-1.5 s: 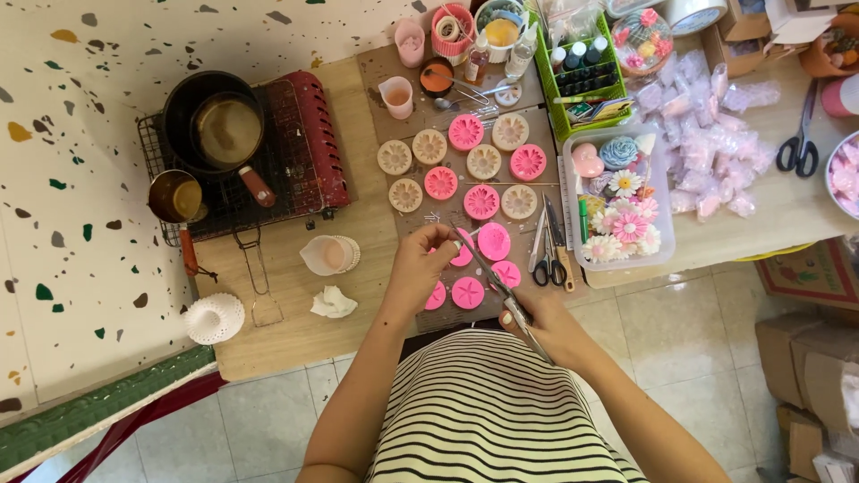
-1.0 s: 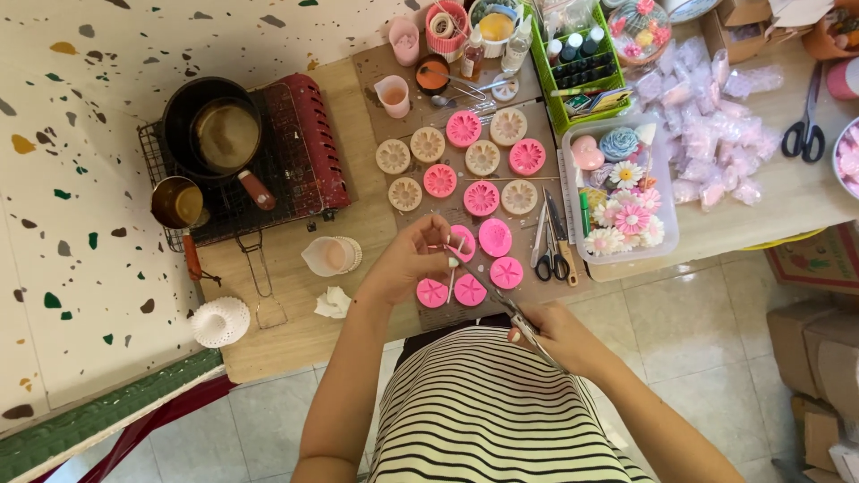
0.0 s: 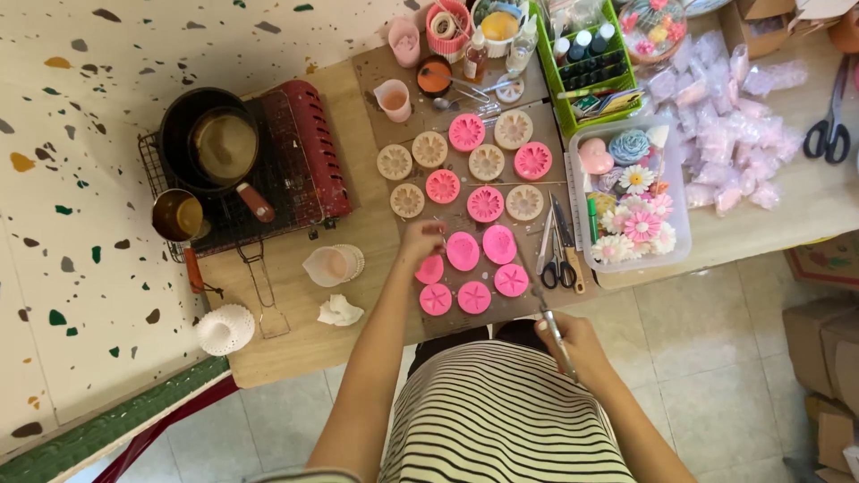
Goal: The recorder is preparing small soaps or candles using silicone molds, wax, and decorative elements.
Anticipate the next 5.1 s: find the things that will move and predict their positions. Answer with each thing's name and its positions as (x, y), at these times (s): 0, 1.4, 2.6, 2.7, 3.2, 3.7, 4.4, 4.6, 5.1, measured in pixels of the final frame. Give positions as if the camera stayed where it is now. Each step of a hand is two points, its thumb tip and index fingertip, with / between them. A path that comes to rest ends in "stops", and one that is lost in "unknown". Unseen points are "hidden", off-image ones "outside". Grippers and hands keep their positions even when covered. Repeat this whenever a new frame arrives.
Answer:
large silver scissors: (553, 330) (538, 318) (572, 322) (575, 321) (578, 303) (583, 287) (590, 295) stops
left hand: (442, 240)/(446, 226) (456, 271)/(475, 254) (431, 241)/(435, 229) (431, 240)/(432, 227) (400, 223)/(401, 228) (420, 120)/(418, 114) (465, 47)/(472, 37) (471, 53)/(477, 38) (438, 12)/(436, 8)
right hand: (536, 325)/(543, 344) (530, 337)/(548, 336) (568, 327)/(577, 359) (571, 326)/(580, 359) (574, 310)/(582, 344) (576, 293)/(584, 323) (584, 300)/(579, 321) stops

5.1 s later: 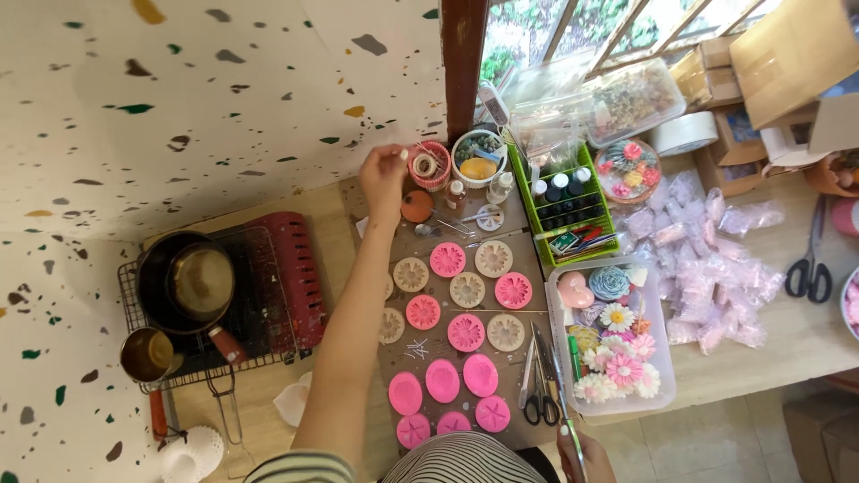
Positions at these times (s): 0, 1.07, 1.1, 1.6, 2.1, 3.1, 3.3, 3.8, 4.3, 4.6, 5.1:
large silver scissors: (569, 421) (479, 470) (479, 471) outside outside (518, 474) (510, 482) (492, 482) (498, 482) outside outside
white wick string: hidden (426, 406) (426, 407) (420, 444) (412, 480) hidden hidden (436, 408) hidden hidden hidden
left hand: (408, 158)/(405, 154) (421, 411)/(403, 378) (420, 412)/(402, 380) (415, 445)/(412, 416) (426, 467)/(440, 444) (407, 353)/(405, 333) (412, 362)/(411, 341) (431, 412)/(436, 379) (415, 452)/(438, 431) (420, 446)/(443, 428) (447, 459)/(468, 436)
right hand: (561, 427)/(561, 455) outside outside outside outside outside outside outside outside outside outside

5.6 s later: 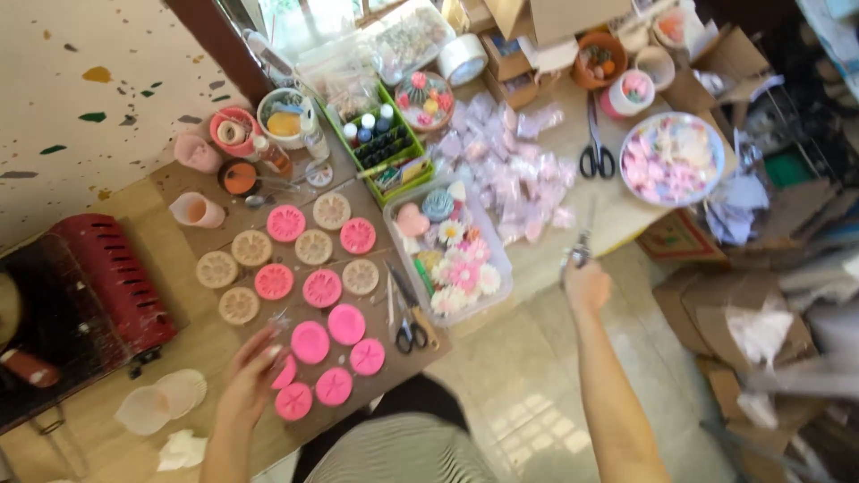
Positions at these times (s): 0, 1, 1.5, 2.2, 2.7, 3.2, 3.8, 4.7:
large silver scissors: (581, 250) (615, 191) (607, 198) stops
beige silicone flower mold: (216, 270) (216, 270) (216, 270) (216, 270) (205, 258) (171, 286) (99, 394) (138, 400)
left hand: (270, 356)/(271, 333) (288, 347)/(277, 336) (320, 338)/(305, 330) (228, 313)/(212, 310) (210, 269)/(196, 262) (154, 307)/(150, 297) (91, 421)/(97, 391) (135, 434)/(126, 406)
right hand: (568, 255)/(577, 271) (614, 200)/(626, 196) (496, 249)/(489, 240) (327, 341)/(327, 334) (374, 376)/(379, 371) (260, 350)/(252, 337) (121, 409)/(105, 407) (164, 409)/(152, 401)

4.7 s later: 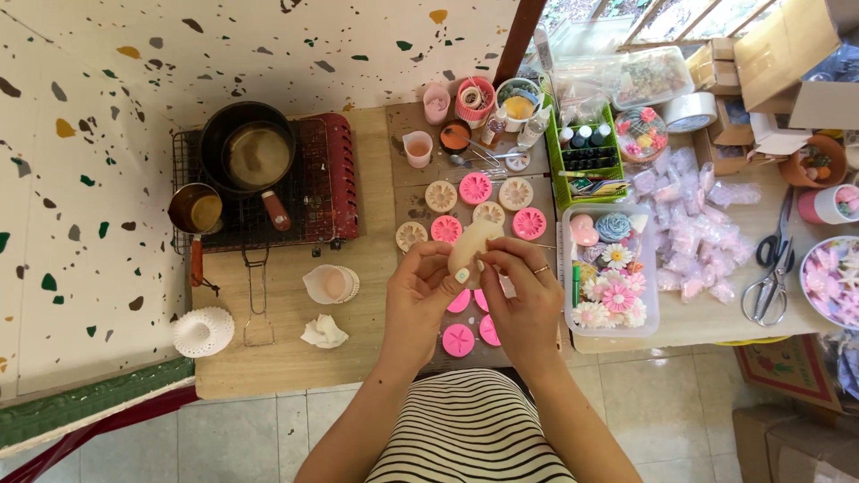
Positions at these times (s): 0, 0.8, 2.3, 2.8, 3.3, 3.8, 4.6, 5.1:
beige silicone flower mold: (472, 250) (473, 254) (419, 213) (418, 202) (405, 196) stops
beige silicone flower mold: (442, 196) (442, 196) (442, 196) (442, 196) (442, 196) (442, 196) (448, 181) (478, 219)
left hand: (464, 272)/(455, 251) (460, 267)/(454, 255) (412, 210)/(409, 210) (416, 204)/(405, 196) (410, 193)/(403, 189) (437, 196)/(435, 180) (436, 189)/(431, 177) (460, 226)/(459, 210)
right hand: (487, 265)/(488, 254) (482, 265)/(485, 255) (583, 359)/(590, 349) (564, 358)/(571, 348) (463, 265)/(463, 260) (455, 257)/(453, 248) (485, 239)/(482, 227) (493, 232)/(519, 205)

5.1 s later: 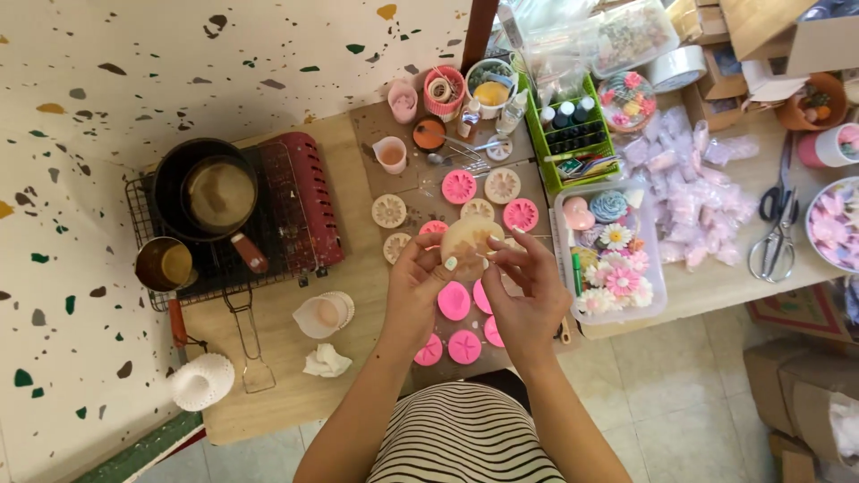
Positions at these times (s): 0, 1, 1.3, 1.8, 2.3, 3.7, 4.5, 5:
beige silicone flower mold: (471, 247) (504, 268) (503, 285) (477, 252) (427, 200) (416, 192) stops
pink silicone flower mold: (459, 186) (459, 186) (459, 186) (459, 186) (459, 186) (459, 186) (456, 169) (509, 231)
left hand: (452, 258)/(448, 237) (503, 299)/(495, 273) (510, 305)/(500, 283) (459, 251)/(455, 241) (425, 198)/(416, 189) (450, 181)/(448, 166) (449, 179)/(445, 168) (480, 230)/(483, 214)
right hand: (489, 262)/(514, 231) (513, 281)/(539, 262) (513, 285)/(543, 267) (496, 271)/(514, 244) (597, 366)/(617, 354) (430, 258)/(435, 257) (489, 262)/(485, 249) (524, 247)/(577, 221)

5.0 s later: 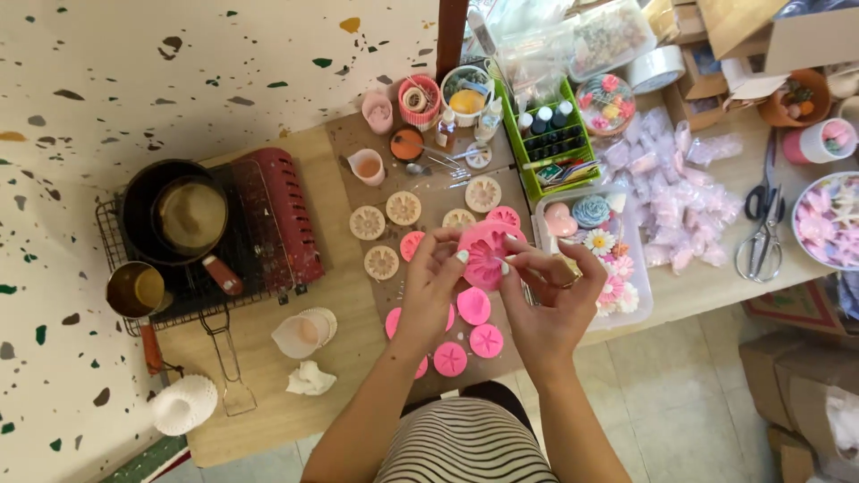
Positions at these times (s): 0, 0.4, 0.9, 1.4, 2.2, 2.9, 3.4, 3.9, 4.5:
pink silicone flower mold: (489, 254) (500, 283) (500, 288) (503, 291) (498, 318) (520, 316) (534, 320) (530, 316) (614, 318)
left hand: (460, 251)/(463, 234) (469, 287)/(475, 264) (489, 309)/(484, 284) (468, 291)/(478, 273) (500, 314)/(481, 280) (538, 319)/(527, 285) (557, 322)/(550, 288) (547, 318)/(542, 285) (527, 254)/(564, 240)
right hand: (505, 269)/(558, 242) (518, 307)/(575, 296) (513, 309)/(551, 305) (545, 326)/(573, 320) (536, 318)/(532, 303) (549, 326)/(559, 317) (569, 333)/(576, 324) (557, 331)/(566, 326) (615, 349)/(649, 343)

